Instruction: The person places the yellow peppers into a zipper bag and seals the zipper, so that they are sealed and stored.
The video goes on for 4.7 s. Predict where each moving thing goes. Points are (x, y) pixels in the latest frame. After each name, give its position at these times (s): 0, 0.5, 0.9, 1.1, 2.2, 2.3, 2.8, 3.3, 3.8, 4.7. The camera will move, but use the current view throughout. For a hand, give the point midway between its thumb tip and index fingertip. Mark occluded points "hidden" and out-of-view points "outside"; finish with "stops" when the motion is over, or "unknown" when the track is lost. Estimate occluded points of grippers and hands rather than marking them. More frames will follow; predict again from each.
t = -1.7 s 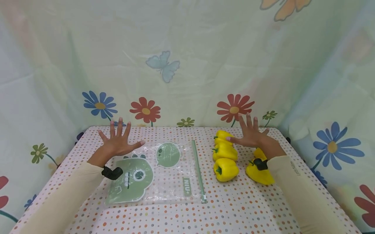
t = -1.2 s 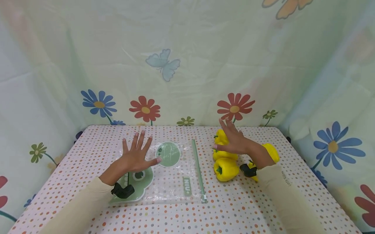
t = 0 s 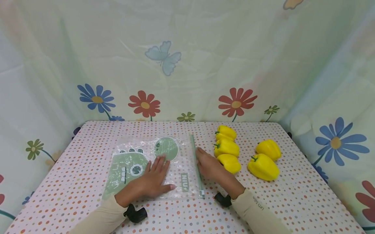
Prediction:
clear zipper bag with green dinosaur print: (155, 168) (146, 167) (143, 166) (143, 167) (151, 153) (151, 152) (150, 148) (153, 145) (153, 143) (156, 144)
left hand: (180, 172) (177, 173) (182, 177) (180, 180) (177, 171) (175, 166) (171, 153) (166, 150) (161, 147) (160, 143)
right hand: (204, 156) (200, 162) (195, 164) (193, 165) (190, 162) (190, 162) (191, 165) (205, 158) (241, 154) (236, 162)

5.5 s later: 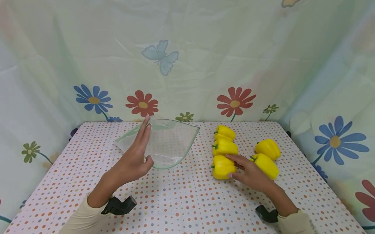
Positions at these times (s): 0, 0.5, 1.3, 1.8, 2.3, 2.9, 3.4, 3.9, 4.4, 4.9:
clear zipper bag with green dinosaur print: (158, 144) (159, 145) (162, 146) (164, 145) (162, 146) (160, 145) (162, 149) (165, 149) stops
yellow bell pepper: (224, 167) (223, 162) (211, 151) (195, 152) (183, 151) (184, 148) (178, 148) (180, 146) (175, 149) (176, 152)
left hand: (158, 140) (161, 141) (169, 142) (173, 141) (174, 145) (174, 147) (179, 151) (180, 152) (177, 150) (177, 151)
right hand: (234, 165) (235, 160) (227, 150) (210, 150) (196, 149) (195, 145) (188, 143) (187, 141) (182, 142) (179, 145)

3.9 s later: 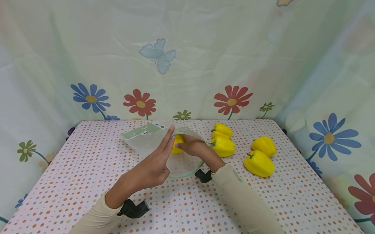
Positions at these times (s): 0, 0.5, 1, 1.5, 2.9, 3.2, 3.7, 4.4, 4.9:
yellow bell pepper: (178, 144) (173, 147) (174, 149) (174, 150) (172, 153) stops
yellow bell pepper: (223, 147) (223, 147) (223, 147) (223, 147) (222, 146) (221, 146) (221, 147) (219, 147) (216, 141)
left hand: (178, 149) (175, 148) (175, 148) (172, 146) (168, 145) (167, 145) (167, 144) stops
right hand: (184, 139) (180, 140) (177, 143) (186, 150) (231, 139) (232, 140) (232, 145) (230, 143) (230, 139)

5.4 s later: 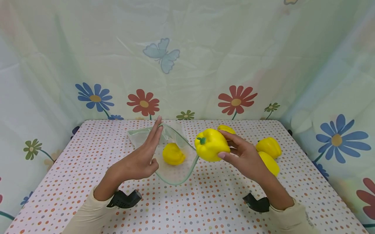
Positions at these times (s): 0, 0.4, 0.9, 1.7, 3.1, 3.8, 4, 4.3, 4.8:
yellow bell pepper: (173, 154) (172, 154) hidden hidden hidden (141, 140) (144, 142) (146, 143) (149, 146)
yellow bell pepper: (212, 145) (200, 153) (181, 161) (173, 159) (162, 154) (163, 151) stops
left hand: (167, 142) (167, 143) (168, 144) (170, 145) (167, 146) (162, 142) (161, 141) stops
right hand: (228, 142) (215, 150) (196, 155) (182, 156) (169, 148) (172, 146) (173, 146) (180, 146) (205, 137)

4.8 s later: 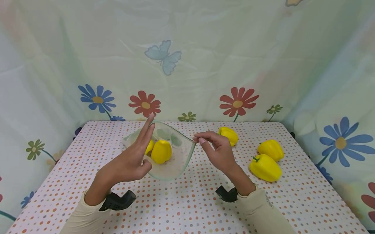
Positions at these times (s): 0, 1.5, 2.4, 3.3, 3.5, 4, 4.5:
yellow bell pepper: (229, 136) (227, 137) (221, 137) (216, 131) (214, 128) (208, 125) (194, 138)
right hand: (205, 139) (237, 132) (235, 135) (230, 129) (228, 127) (223, 125) (210, 138)

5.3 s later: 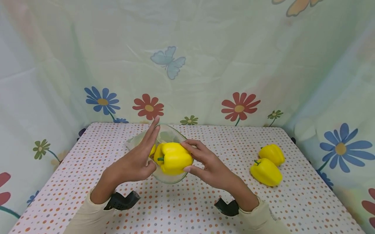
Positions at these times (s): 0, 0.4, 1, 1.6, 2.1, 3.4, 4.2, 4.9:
yellow bell pepper: (152, 150) (152, 149) (142, 142) (143, 143) (143, 143) (145, 142) (147, 143) (153, 148)
yellow bell pepper: (159, 152) (160, 150) (161, 147) (163, 147) (165, 146) (164, 150) stops
yellow bell pepper: (175, 158) (170, 159) (167, 161) (167, 159) (168, 160) (172, 165) stops
right hand: (191, 157) (183, 156) (178, 157) (180, 155) (181, 157) (200, 160) (224, 162) (277, 161)

